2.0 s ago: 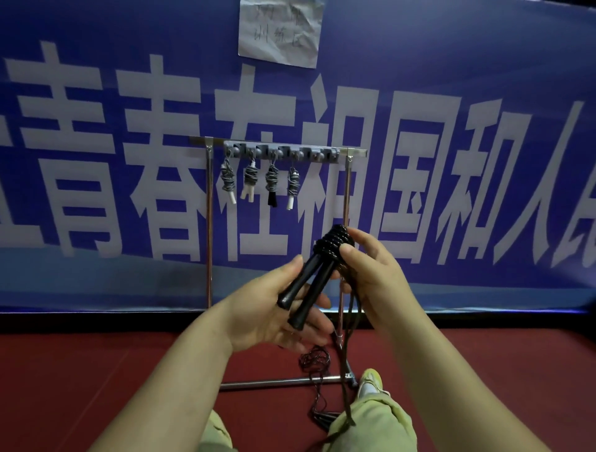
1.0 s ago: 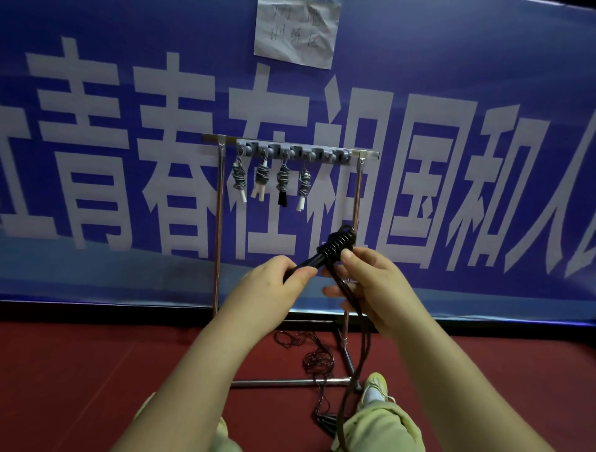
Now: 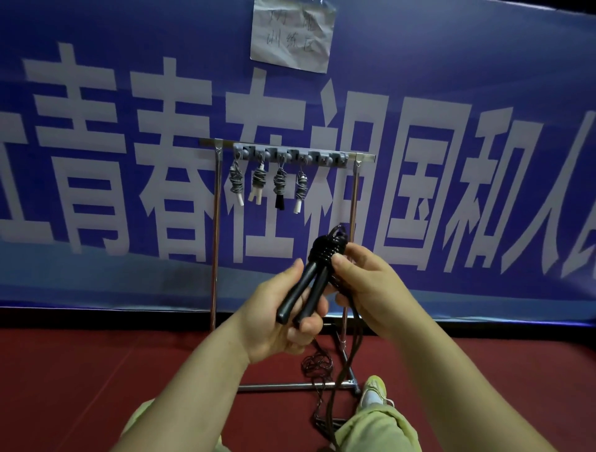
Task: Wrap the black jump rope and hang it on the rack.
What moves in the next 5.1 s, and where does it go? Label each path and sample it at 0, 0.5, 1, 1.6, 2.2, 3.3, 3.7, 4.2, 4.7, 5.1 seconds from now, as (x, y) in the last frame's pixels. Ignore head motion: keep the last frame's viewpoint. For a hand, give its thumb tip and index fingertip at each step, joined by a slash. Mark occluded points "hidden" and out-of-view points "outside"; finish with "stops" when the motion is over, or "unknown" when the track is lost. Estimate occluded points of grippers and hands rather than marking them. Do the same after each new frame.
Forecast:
black jump rope: (317, 267) (319, 279) (324, 270) (327, 272) (331, 264) (319, 272) (331, 261) (345, 261) (334, 272) (331, 268)
left hand: (304, 259)/(329, 313) (310, 284)/(321, 315) (314, 279)/(314, 302) (331, 288)/(319, 287) (314, 259)/(336, 317) (314, 275)/(294, 303) (327, 272)/(307, 266) (320, 258)/(359, 313) (321, 267)/(337, 323) (310, 267)/(327, 319)
right hand: (328, 258)/(320, 251) (331, 268)/(326, 272) (342, 254)/(334, 267) (339, 254)/(331, 262) (341, 244)/(323, 256) (342, 269)/(332, 271) (339, 263)/(341, 254) (356, 258)/(347, 225) (341, 267)/(332, 259) (345, 262)/(339, 244)

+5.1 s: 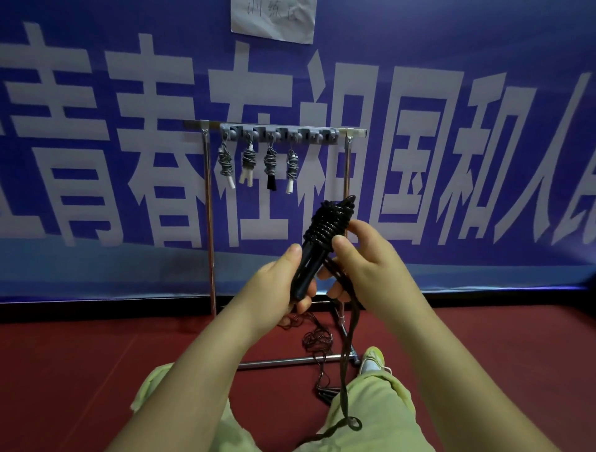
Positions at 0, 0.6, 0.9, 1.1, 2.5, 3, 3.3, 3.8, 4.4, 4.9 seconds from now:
black jump rope: (320, 240) (345, 242) (338, 231) (340, 232) (334, 248) (347, 239) (336, 246) (324, 256) (334, 257) (337, 254)
left hand: (298, 240)/(318, 290) (336, 250)/(326, 271) (335, 244)/(341, 269) (314, 232)/(367, 282) (329, 261)/(310, 272) (335, 248)/(367, 290) (328, 261)/(338, 293) (321, 257)/(321, 299) (317, 263)/(322, 295) (337, 284)/(342, 305)
right hand: (334, 234)/(328, 217) (341, 235)/(344, 229) (338, 223)/(331, 212) (350, 227)/(328, 209) (326, 245)/(327, 245) (358, 231)/(335, 219) (339, 236)/(327, 239) (333, 252)/(324, 261) (328, 243)/(322, 256) (331, 236)/(313, 239)

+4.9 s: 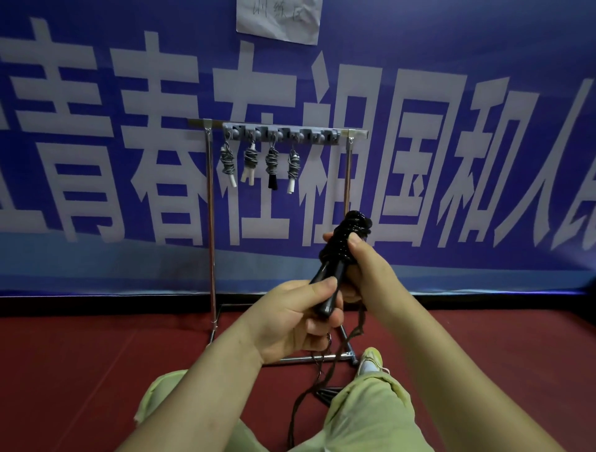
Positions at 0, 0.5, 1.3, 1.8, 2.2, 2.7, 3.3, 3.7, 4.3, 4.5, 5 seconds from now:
black jump rope: (339, 253) (325, 254) (329, 255) (327, 258) (332, 259) (317, 260) (324, 274) (329, 268) (321, 261) (320, 266) (322, 261)
left hand: (338, 283)/(343, 303) (324, 281)/(313, 297) (316, 268)/(337, 293) (318, 276)/(308, 295) (318, 283)/(309, 289) (305, 264)/(320, 299) (316, 287)/(300, 304) (310, 279)/(316, 292) (300, 261)/(315, 313) (305, 263)/(314, 311) (313, 270)/(291, 301)
right hand: (334, 235)/(315, 239) (337, 244)/(323, 267) (330, 243)/(322, 268) (325, 248)/(318, 286) (325, 252)/(326, 296) (323, 258)/(328, 300) (315, 271)/(304, 299) (328, 266)/(323, 268) (323, 268)/(319, 264) (324, 273)/(330, 299) (336, 252)/(328, 297)

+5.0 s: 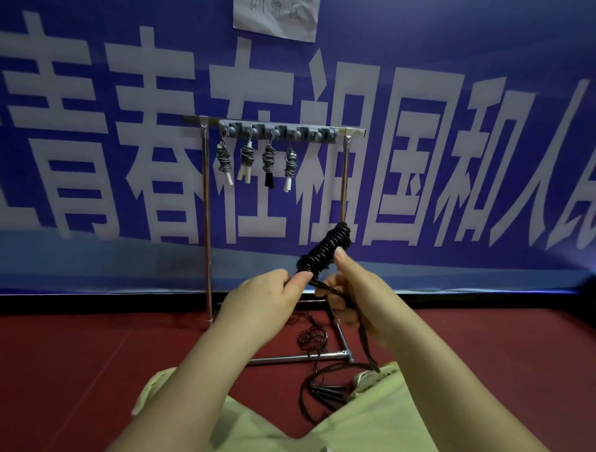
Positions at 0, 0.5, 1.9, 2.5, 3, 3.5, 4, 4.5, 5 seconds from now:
black jump rope: (317, 259) (326, 262) (311, 284) (313, 280) (308, 283) (297, 294) (302, 281) (308, 278) (324, 278)
left hand: (308, 269)/(286, 300) (311, 270)/(300, 291) (313, 294)/(285, 309) (311, 303)/(308, 279) (311, 305)/(297, 278) (286, 281)/(313, 322) (295, 275)/(293, 311) (317, 284)/(284, 290) (312, 286)/(317, 294)
right hand: (331, 250)/(323, 296) (330, 251)/(315, 284) (310, 269)/(303, 302) (311, 284)/(310, 283) (311, 283)/(303, 294) (304, 293)/(298, 291) (309, 279)/(322, 313) (313, 260)/(312, 313) (328, 278)/(323, 301)

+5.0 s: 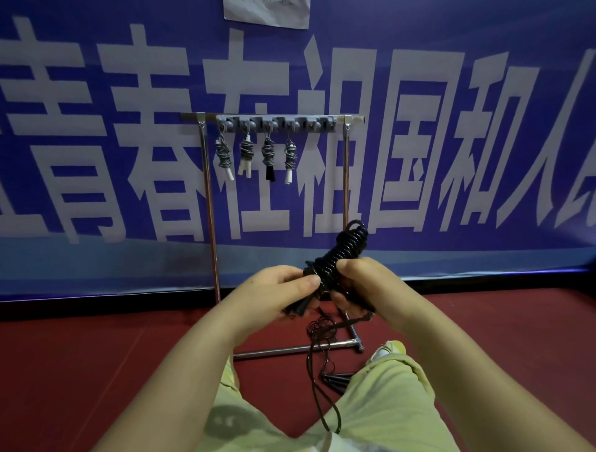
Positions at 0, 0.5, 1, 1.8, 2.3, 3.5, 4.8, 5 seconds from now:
black jump rope: (329, 267) (324, 267) (312, 268) (311, 270) (307, 281) (312, 282) (303, 281) (304, 279)
left hand: (318, 275)/(323, 283) (318, 293)/(319, 280) (316, 289)/(308, 271) (284, 254)/(321, 288) (295, 266)/(318, 315) (320, 277)/(308, 258) (290, 266)/(321, 305) (301, 269)/(315, 300)
right hand: (333, 267)/(329, 290) (325, 268)/(325, 297) (323, 266)/(334, 295) (324, 263)/(319, 283) (318, 272)/(341, 302) (317, 271)/(311, 289) (320, 260)/(312, 282) (322, 263)/(321, 293)

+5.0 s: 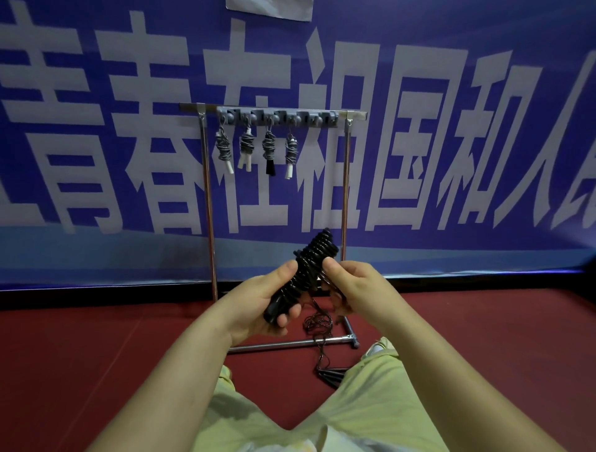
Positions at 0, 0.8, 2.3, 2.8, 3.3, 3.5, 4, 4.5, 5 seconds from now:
black jump rope: (303, 272) (309, 271) (311, 264) (308, 277) (303, 267) (306, 264) (301, 292) (293, 283) (281, 279)
left hand: (299, 262)/(313, 294) (325, 288)/(308, 279) (313, 269)/(307, 252) (311, 281)/(308, 254) (319, 285)/(300, 236) (323, 276)/(309, 232) (308, 286)/(321, 287) (306, 277)/(314, 273) (290, 260)/(300, 266)
right hand: (321, 257)/(319, 287) (321, 258)/(322, 283) (317, 254)/(314, 287) (329, 251)/(331, 281) (325, 245)/(328, 284) (328, 236)/(318, 268) (316, 256)/(313, 280) (315, 256)/(321, 277) (348, 261)/(349, 275)

